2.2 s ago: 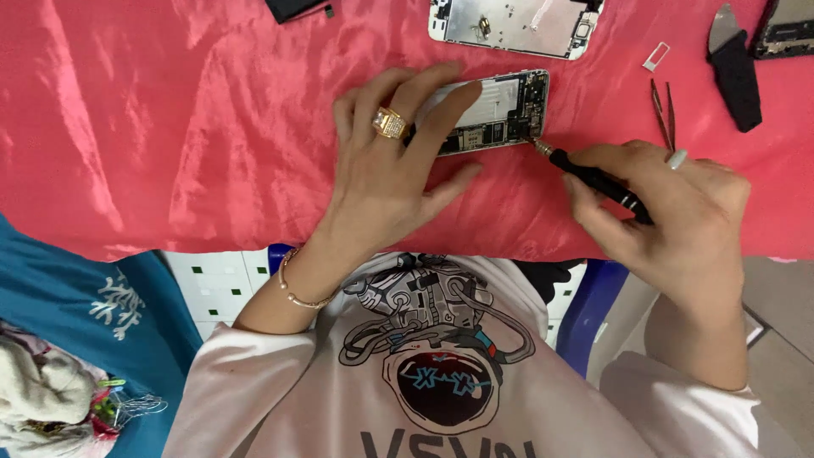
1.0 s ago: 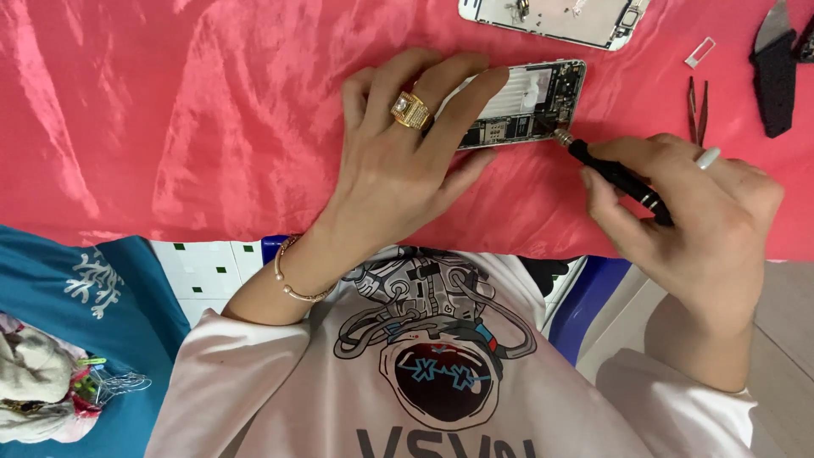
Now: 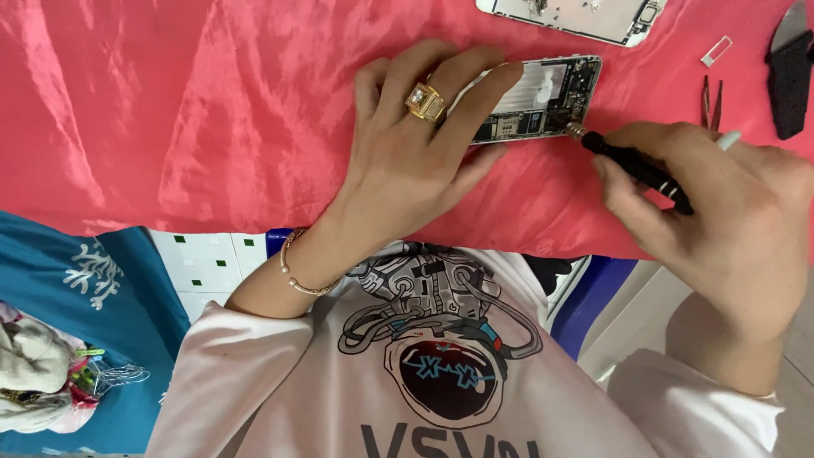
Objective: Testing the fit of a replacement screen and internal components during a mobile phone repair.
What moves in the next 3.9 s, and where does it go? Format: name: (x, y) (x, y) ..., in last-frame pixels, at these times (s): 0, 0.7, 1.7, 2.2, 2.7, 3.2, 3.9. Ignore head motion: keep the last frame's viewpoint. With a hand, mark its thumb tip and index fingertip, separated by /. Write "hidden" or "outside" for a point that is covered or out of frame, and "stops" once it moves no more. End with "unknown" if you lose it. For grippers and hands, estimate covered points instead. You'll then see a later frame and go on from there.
black precision screwdriver: (628, 159) (619, 152) (616, 142) (651, 159) (660, 188) (716, 100) (689, 89)
left hand: (508, 134)/(509, 64) (511, 136)/(514, 67) (506, 135)/(507, 64) (502, 144)/(508, 80) (537, 159)/(563, 143) (577, 41)/(599, 19) outside
right hand: (612, 153)/(627, 133) (609, 153)/(599, 124) (597, 134)/(621, 125) (619, 165)/(647, 134) (628, 193)/(651, 166) (683, 98)/(716, 74) (655, 99)/(693, 59)

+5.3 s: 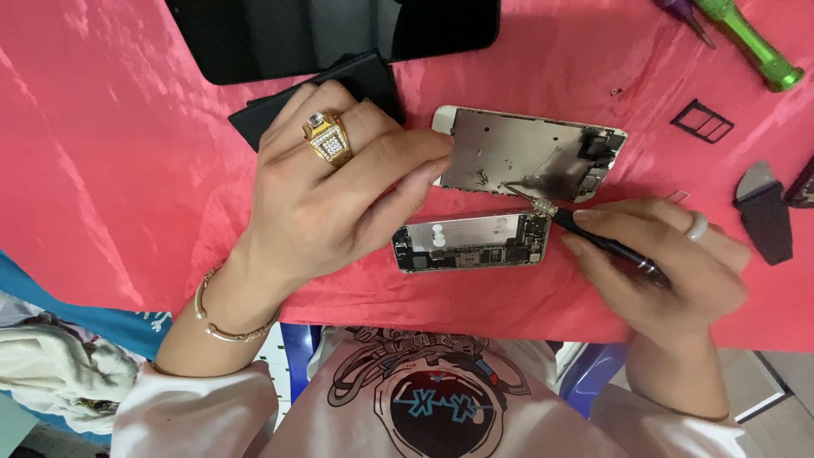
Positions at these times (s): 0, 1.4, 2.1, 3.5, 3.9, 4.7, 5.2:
black precision screwdriver: (589, 232) (635, 236) (611, 233) (571, 216) (576, 223) (563, 207) (568, 209)
left hand: (445, 149)/(444, 143) (499, 185)/(495, 167) (500, 185)/(517, 172) (463, 150)/(463, 144) (459, 151)/(461, 140) (459, 161)/(462, 141) (462, 161)/(465, 144)
right hand: (566, 232)/(593, 214) (606, 237)/(643, 219) (587, 236)/(614, 214) (556, 220)/(581, 206) (561, 228)/(593, 210) (556, 212)/(582, 195) (557, 213)/(585, 197)

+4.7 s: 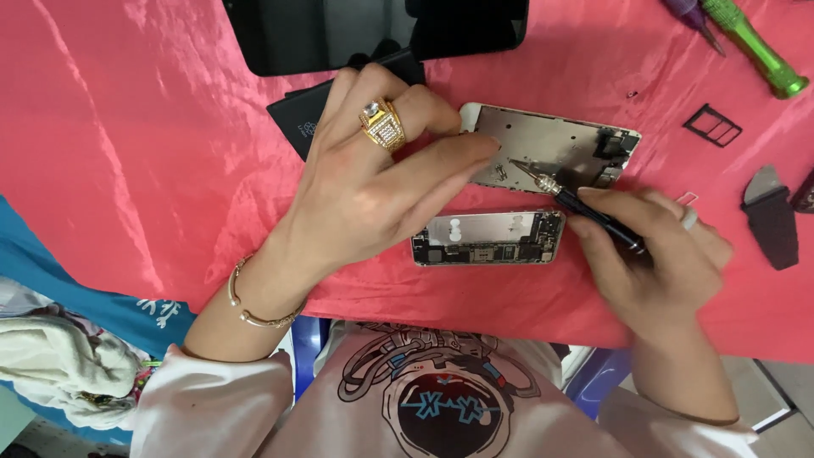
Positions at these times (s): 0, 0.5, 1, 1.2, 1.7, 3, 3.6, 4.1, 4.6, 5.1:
black precision screwdriver: (580, 207) (584, 210) (588, 212) (586, 213) (591, 221) (590, 233) (601, 233) (595, 242) (605, 244) (638, 286)
left hand: (485, 158)/(489, 139) (487, 158)/(492, 142) (490, 159)/(490, 139) (486, 159)/(491, 143) (489, 162)/(490, 145) (506, 192)/(505, 183) (491, 197)/(476, 193) (501, 214)/(514, 198) (526, 176)/(529, 162) (524, 257)/(556, 241)
right hand: (572, 213)/(598, 196) (573, 213)/(601, 198) (582, 215)/(607, 199) (580, 215)/(607, 205) (581, 222)/(607, 207) (584, 237)/(608, 224) (594, 232)/(620, 222) (588, 243)/(611, 240) (597, 241)/(621, 240) (621, 286)/(643, 277)

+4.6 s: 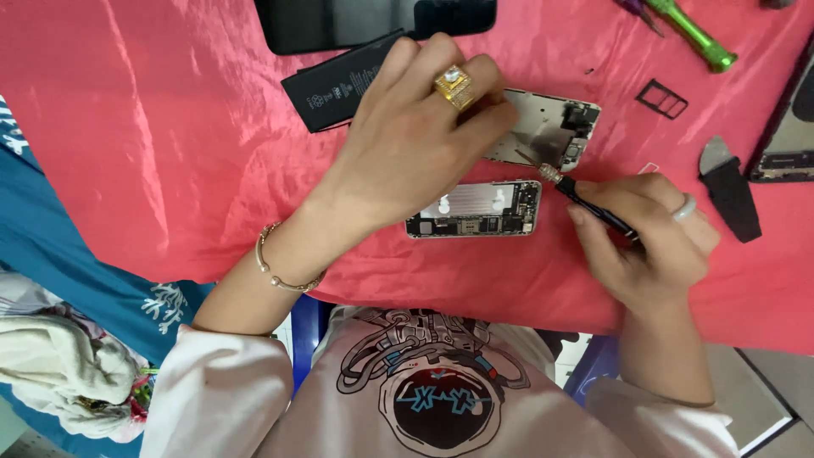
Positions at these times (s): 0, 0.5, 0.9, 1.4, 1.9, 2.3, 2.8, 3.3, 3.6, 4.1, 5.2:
black precision screwdriver: (580, 197) (609, 228) (631, 294) (649, 409) (635, 440) outside outside (670, 378) (655, 278) (598, 184) (641, 248)
left hand: (503, 118)/(505, 104) (500, 168)/(525, 150) (520, 299)/(553, 306) (535, 430)/(565, 424) outside (446, 421)/(458, 453) (423, 447)/(437, 440) (462, 366)/(466, 378) (444, 246)/(447, 240) (447, 180)/(443, 163) (487, 205)/(499, 192)
right hand: (573, 197)/(593, 189) (595, 232)/(613, 216) (615, 302)/(641, 285) (643, 420)/(661, 392) (616, 431)/(659, 440) (573, 454)/outside (585, 446)/outside (654, 381)/(694, 374) (640, 282)/(674, 267) (587, 192)/(607, 169) (633, 257)/(659, 223)

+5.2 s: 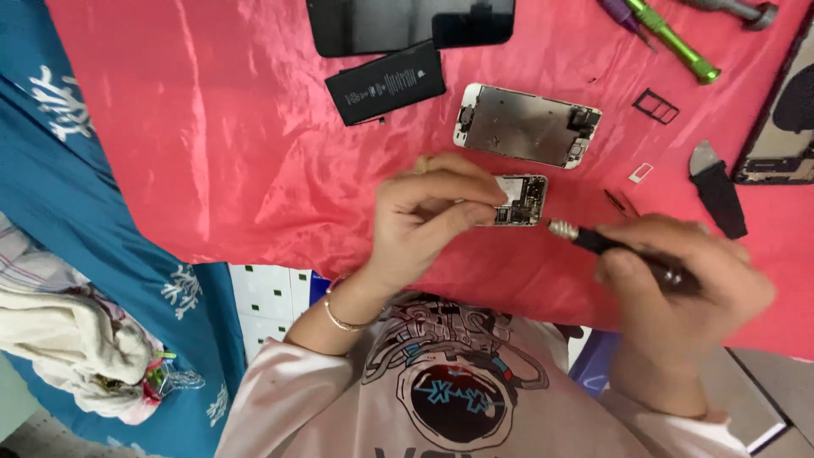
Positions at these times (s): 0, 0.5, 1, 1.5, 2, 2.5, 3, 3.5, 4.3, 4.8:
black precision screwdriver: (610, 249) (609, 301) (588, 309) (576, 300) (574, 299) (571, 284) (590, 265) (597, 240) (629, 201) (613, 190)
left hand: (485, 215)/(494, 203) (481, 274)/(496, 266) (456, 285)/(456, 288) (435, 290)/(449, 303) (436, 292)/(449, 305) (431, 267)/(445, 274) (483, 232)/(487, 222) (488, 212)/(496, 197) (515, 163)/(523, 144) (516, 155)/(520, 150)
right hand: (604, 257)/(622, 229) (621, 315)/(623, 286) (603, 330)/(599, 299) (589, 318)/(586, 291) (591, 318)/(586, 288) (593, 295)/(585, 279) (599, 275)/(601, 254) (602, 241)/(602, 222) (631, 192)/(633, 186) (617, 184)/(620, 180)

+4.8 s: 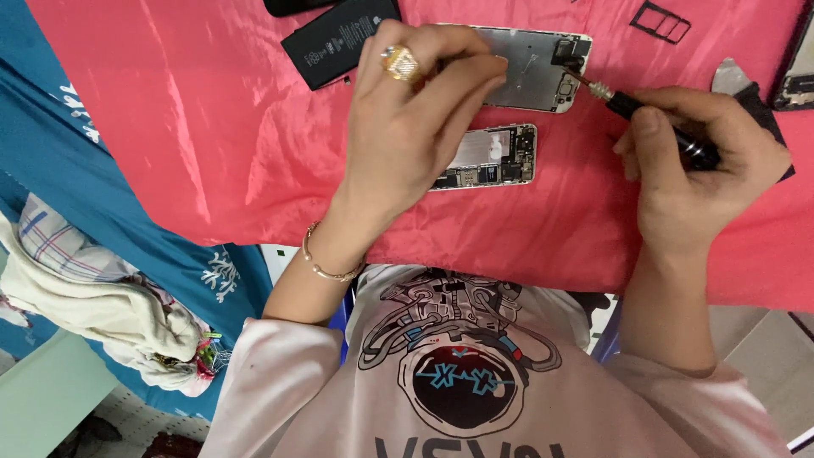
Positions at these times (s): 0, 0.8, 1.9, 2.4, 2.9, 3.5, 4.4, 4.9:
black precision screwdriver: (639, 114) (534, 279) (540, 278) (532, 281) (532, 284) (521, 298) (546, 336) (545, 351)
left hand: (498, 75)/(502, 67) (449, 279)/(448, 268) (446, 279)/(443, 264) (440, 276)/(439, 265) (440, 287)/(433, 273) (426, 261)/(426, 254) (422, 322)/(429, 304) (429, 350)/(429, 329)
right hand: (644, 107)/(648, 100) (534, 296)/(536, 265) (535, 295)/(544, 264) (525, 290)/(528, 273) (527, 296)/(538, 272) (516, 305)/(530, 284) (531, 342)/(557, 319) (533, 352)/(552, 338)

